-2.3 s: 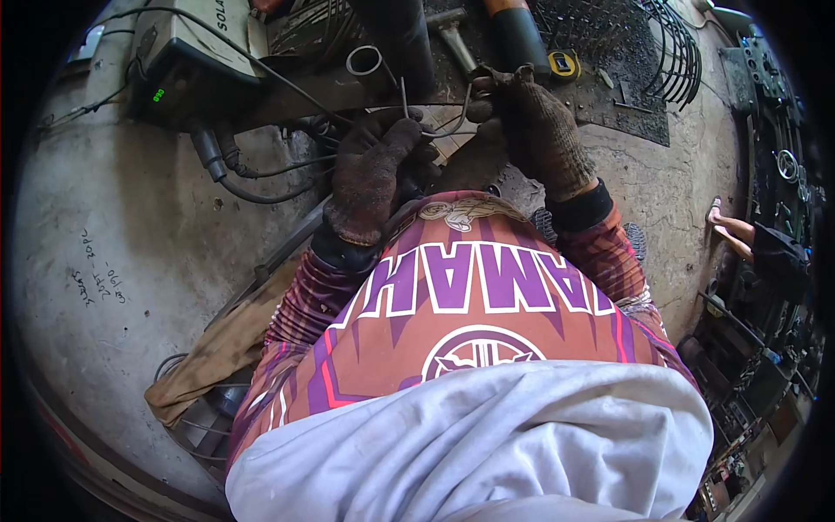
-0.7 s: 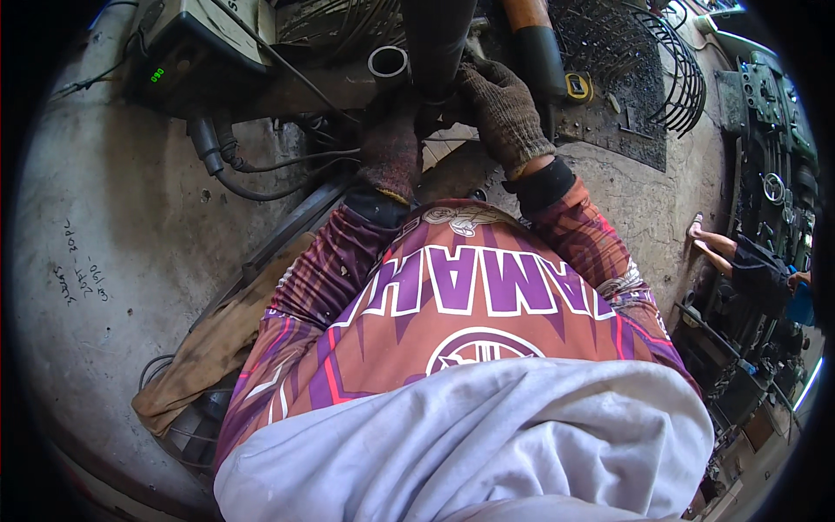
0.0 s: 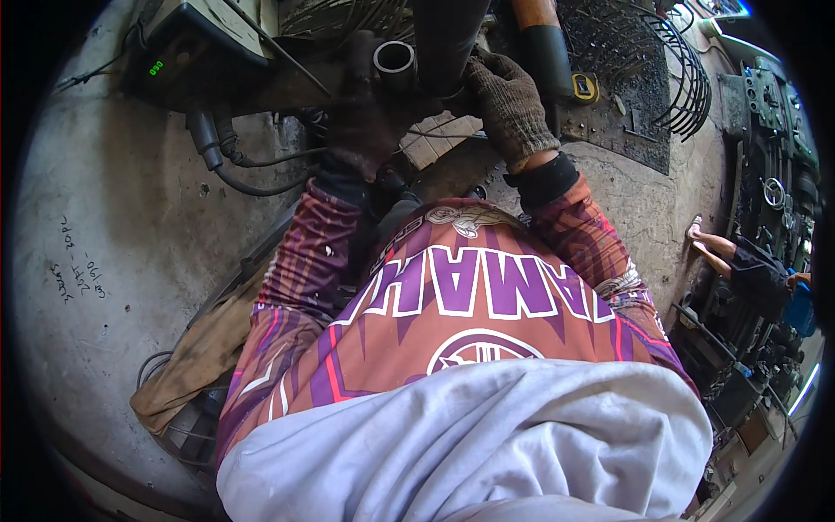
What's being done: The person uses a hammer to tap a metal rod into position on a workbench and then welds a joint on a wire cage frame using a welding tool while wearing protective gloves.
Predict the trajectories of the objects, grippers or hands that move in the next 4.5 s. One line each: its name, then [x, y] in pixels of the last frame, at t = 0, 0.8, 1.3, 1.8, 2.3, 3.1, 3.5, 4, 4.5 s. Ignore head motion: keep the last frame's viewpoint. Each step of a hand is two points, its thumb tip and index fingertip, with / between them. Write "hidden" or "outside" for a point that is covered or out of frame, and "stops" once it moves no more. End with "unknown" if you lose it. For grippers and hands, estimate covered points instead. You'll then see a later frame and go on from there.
left hand: [438, 96]/[401, 47] [428, 107]/[426, 83] [437, 113]/[392, 43] [384, 49]/[413, 44] [423, 103]/[424, 69] [427, 107]/[406, 52] [443, 106]/[419, 58] [428, 99]/[397, 52] [430, 98]/[395, 49]
right hand: [471, 62]/[463, 68] [466, 69]/[460, 74] [473, 65]/[465, 65] [474, 9]/[467, 10] [467, 17]/[467, 22] [468, 77]/[461, 69] [468, 78]/[462, 73] [469, 72]/[460, 67] [471, 70]/[465, 61]

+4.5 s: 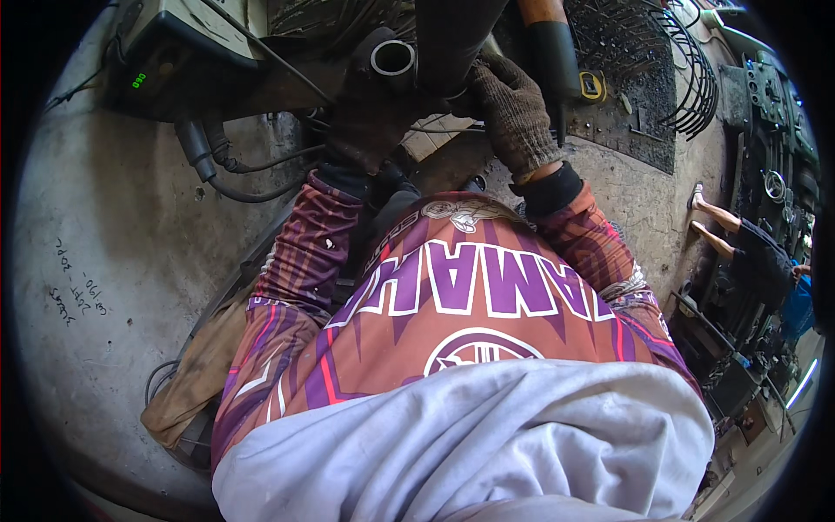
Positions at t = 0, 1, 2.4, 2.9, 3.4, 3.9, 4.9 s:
U-shaped bent metal rod: [454, 95] hidden [452, 115] [457, 152] [443, 143] [444, 132] [443, 111]
left hand: [432, 96]/[394, 46] [436, 101]/[398, 47] [426, 114]/[440, 115] [438, 138]/[449, 164] [429, 140]/[421, 124] [427, 155]/[433, 139] [429, 123]/[425, 83]
right hand: [475, 68]/[467, 57] outside [499, 92]/[480, 84] [468, 126]/[455, 108] [454, 126]/[462, 102] [447, 138]/[441, 106] [469, 83]/[466, 71]

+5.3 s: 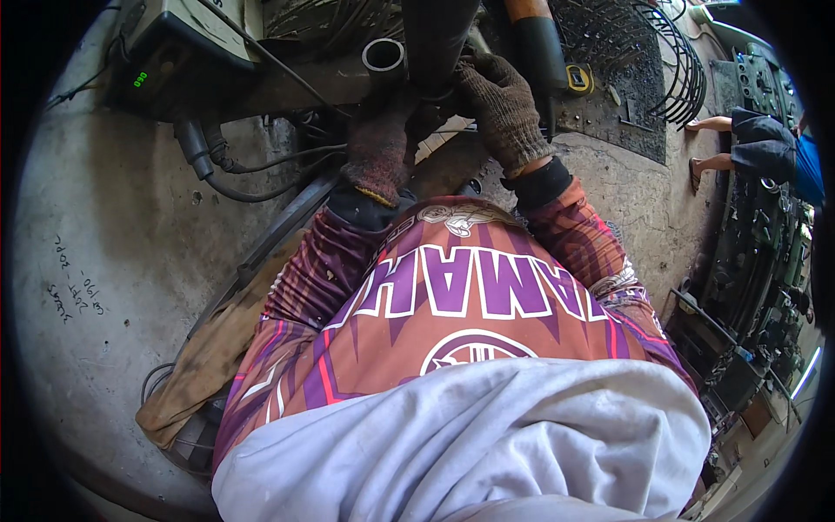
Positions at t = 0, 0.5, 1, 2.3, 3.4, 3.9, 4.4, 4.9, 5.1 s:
U-shaped bent metal rod: [438, 97] [440, 91] [441, 93] hidden [448, 81] [443, 85] [428, 83] [432, 81] [436, 81]
steel hammer: [479, 42] [479, 42] [479, 42] [479, 42] [479, 42] [518, 89] [492, 102] [508, 105] [558, 110]
left hand: [423, 105]/[431, 86] [429, 115]/[423, 84] [416, 114]/[386, 80] [416, 87]/[380, 43] [432, 100]/[378, 41] [431, 96]/[407, 50] [414, 102]/[393, 53] [417, 103]/[393, 59] [416, 103]/[400, 59]
right hand: [460, 71]/[457, 64] [463, 62]/[456, 56] [463, 57]/[454, 55] outside [483, 92]/[491, 66] [505, 138]/[513, 102] [484, 143]/[501, 110] [485, 144]/[500, 112] [511, 143]/[527, 110]

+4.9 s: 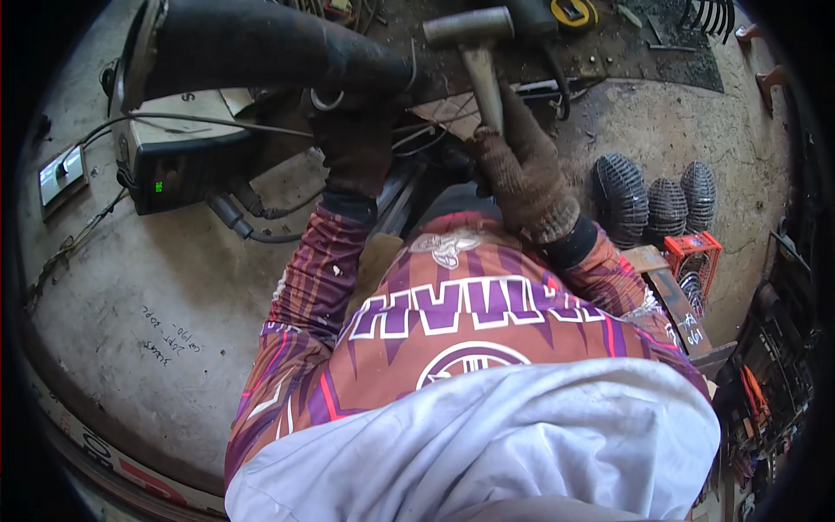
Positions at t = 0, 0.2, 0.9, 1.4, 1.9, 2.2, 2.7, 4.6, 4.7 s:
U-shaped bent metal rod: [414, 76] [418, 74] [415, 75] [414, 73] [420, 75] [422, 74] [421, 75] [454, 171] [479, 168]
steel hammer: [484, 78] [542, 63] [475, 83] [465, 89] [492, 82] [492, 81] [487, 78] [464, 27] [464, 27]
left hand: [409, 104]/[362, 72] [409, 103]/[368, 70] [409, 99]/[361, 66] [408, 100]/[362, 63] [371, 97]/[357, 61] [409, 100]/[364, 61] [409, 99]/[363, 63] [436, 135]/[463, 153] [464, 125]/[488, 145]
right hand: [485, 129]/[497, 83] [509, 120]/[523, 70] [482, 134]/[490, 90] [469, 134]/[469, 93] [489, 131]/[504, 82] [493, 129]/[512, 77] [489, 126]/[493, 83] [547, 44]/[499, 51] [587, 44]/[521, 57]

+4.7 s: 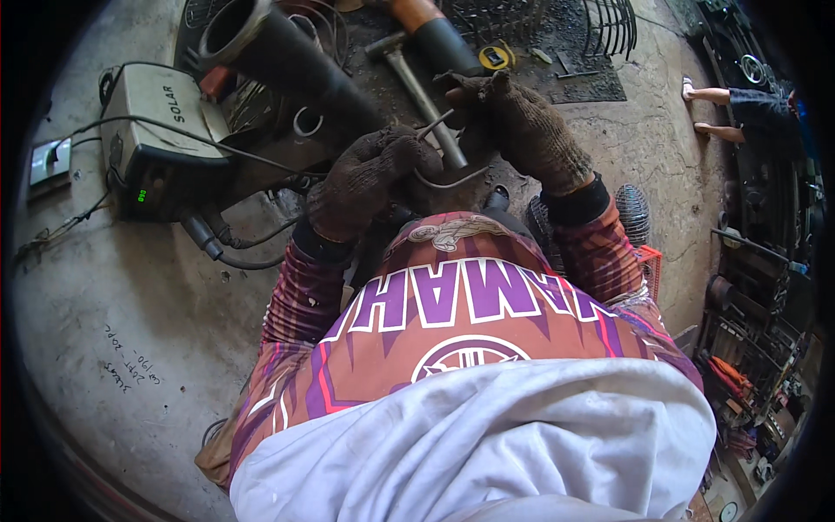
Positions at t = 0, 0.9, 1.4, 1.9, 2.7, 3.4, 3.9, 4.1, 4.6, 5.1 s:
U-shaped bent metal rod: [424, 179] [538, 66] [557, 55] [566, 45] [620, 6] [654, 32] [639, 2] outside outside outside
left hand: [412, 144]/[430, 163] [512, 87]/[528, 99] [516, 84]/[533, 77] [528, 78]/[542, 69] [619, 38]/[615, 42] [655, 48]/[650, 51] [649, 24]/[650, 28] [648, 15]/[647, 19] outside outside
right hand: [498, 78]/[453, 97] [585, 82]/[553, 95] [586, 103]/[559, 95] [613, 91]/[580, 77] [652, 47]/[628, 35] [631, 181]/[629, 181] [664, 92]/[664, 98] [651, 92]/[648, 100] [658, 64]/[657, 68] outside

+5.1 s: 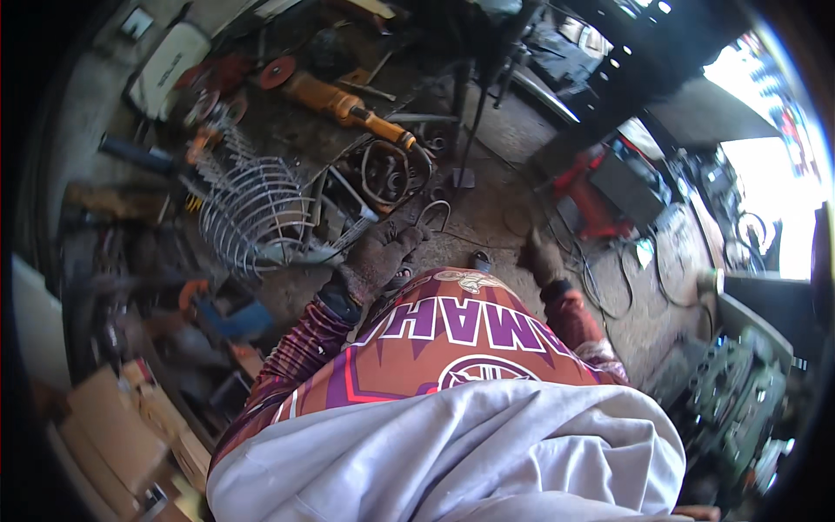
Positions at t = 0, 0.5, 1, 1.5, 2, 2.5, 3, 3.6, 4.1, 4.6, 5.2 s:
U-shaped bent metal rod: [438, 204] [389, 260] [346, 285] [297, 290] [317, 281] [287, 254] [278, 249] hidden hidden [278, 250] [275, 254]
welding electrode holder with cable: hidden [507, 34] [528, 56] [372, 230] [363, 215] [442, 189] [438, 224] [432, 236] [455, 248] [460, 248] [450, 246]
left hand: [421, 234]/[428, 236] [397, 294]/[405, 291] [342, 304]/[357, 296] [298, 317]/[322, 309] [319, 311]/[326, 296] [288, 275]/[282, 269] [286, 267]/[284, 263] [287, 263]/[277, 257] [292, 258]/[276, 260] stops
right hand: [534, 229]/[527, 241] [470, 58]/[483, 62] [522, 45]/[505, 37] [350, 294]/[348, 268] [352, 290]/[354, 271] [440, 256]/[441, 235] [429, 288]/[440, 252] [434, 298]/[441, 268] [454, 305]/[461, 279] [453, 301]/[456, 278] [447, 296]/[449, 259]

